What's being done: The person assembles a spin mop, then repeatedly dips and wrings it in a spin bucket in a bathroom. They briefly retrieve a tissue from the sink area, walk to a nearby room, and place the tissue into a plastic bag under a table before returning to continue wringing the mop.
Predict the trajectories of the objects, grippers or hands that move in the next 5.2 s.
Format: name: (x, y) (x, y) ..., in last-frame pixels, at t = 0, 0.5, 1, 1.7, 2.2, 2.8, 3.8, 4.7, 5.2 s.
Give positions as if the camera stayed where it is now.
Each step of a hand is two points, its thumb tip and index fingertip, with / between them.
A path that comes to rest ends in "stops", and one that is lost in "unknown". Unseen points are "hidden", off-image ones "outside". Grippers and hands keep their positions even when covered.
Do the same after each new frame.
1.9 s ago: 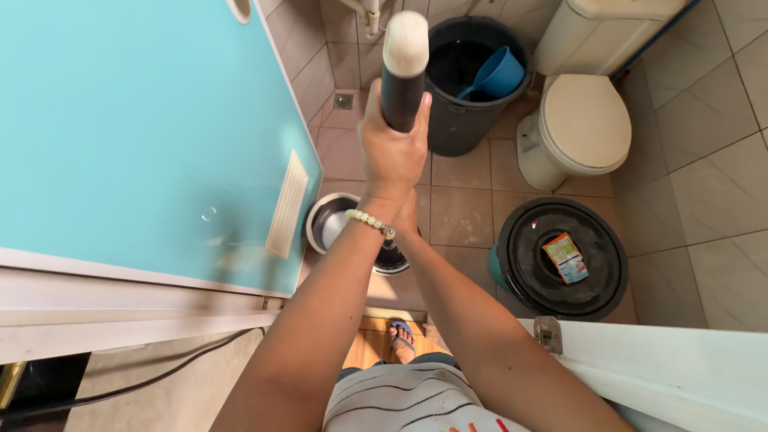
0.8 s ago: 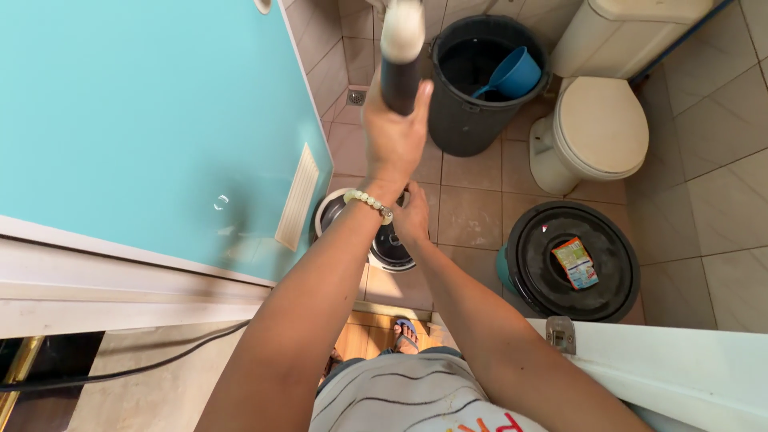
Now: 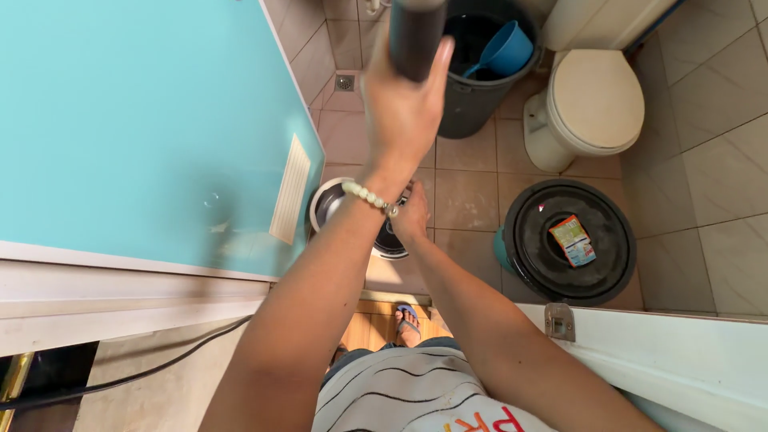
spin mop with black and white handle: (413, 62) (417, 101) (402, 19) outside (373, 73) (342, 87) (351, 68) (318, 6) (351, 119)
left hand: (448, 48)/(428, 38) (445, 83)/(426, 75) (441, 2)/outside outside (411, 49)/(395, 48) (373, 74)/(361, 85) (387, 41)/(375, 42) (366, 6)/(352, 25) (377, 100)/(365, 102)
right hand: (383, 196)/(408, 177) (385, 180)/(406, 168) (377, 191)/(406, 169) (376, 194)/(396, 180) (371, 194)/(390, 178) (363, 191)/(382, 170) (359, 204)/(388, 173) (358, 207)/(389, 177) (373, 209)/(396, 173)

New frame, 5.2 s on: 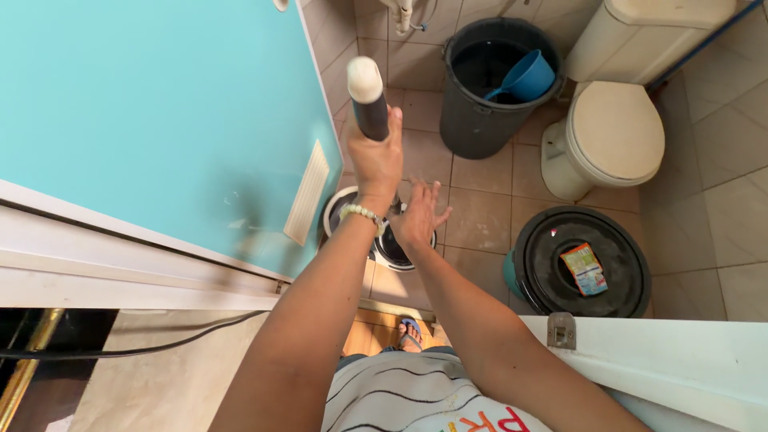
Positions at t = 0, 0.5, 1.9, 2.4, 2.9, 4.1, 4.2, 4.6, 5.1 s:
spin mop with black and white handle: (373, 122) (380, 75) (397, 191) (399, 108) (392, 26) (413, 118) (403, 127) (389, 56) (399, 122)
left hand: (400, 103)/(388, 105) (415, 55)/(389, 51) (429, 11)/(412, 26) (421, 93)/(400, 90) (427, 14)/(409, 20) (434, 99)/(414, 95) (428, 112)/(410, 109) (423, 51)/(406, 49) (424, 110)/(401, 104)
right hand: (386, 213)/(411, 180) (394, 216)/(410, 174) (384, 226)/(416, 182) (391, 220)/(419, 181) (380, 223)/(416, 180) (391, 227)/(418, 190) (391, 227)/(420, 191) (379, 227)/(411, 187) (390, 221)/(416, 189)

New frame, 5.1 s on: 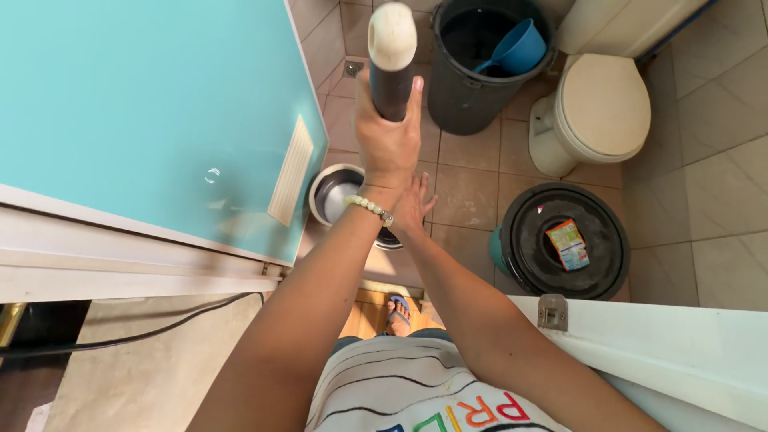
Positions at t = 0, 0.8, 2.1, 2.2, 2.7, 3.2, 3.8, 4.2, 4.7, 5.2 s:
spin mop with black and white handle: (390, 101) (412, 74) (366, 115) (374, 108) (405, 59) (355, 120) (354, 35) (369, 102) (341, 22) (345, 35)
left hand: (418, 89)/(393, 81) (443, 50)/(416, 47) (398, 95)/(382, 96) (406, 82)/(393, 80) (438, 35)/(407, 26) (385, 104)/(367, 102) (404, 2)/outside (398, 83)/(372, 78) (385, 18)/(366, 35) (389, 1)/outside
right hand: (380, 204)/(407, 172) (377, 204)/(413, 172) (370, 218)/(401, 177) (367, 219)/(400, 178) (373, 208)/(406, 176) (369, 215)/(401, 174) (365, 216)/(400, 175) (372, 211)/(403, 170) (370, 219)/(403, 175) (375, 210)/(410, 168)

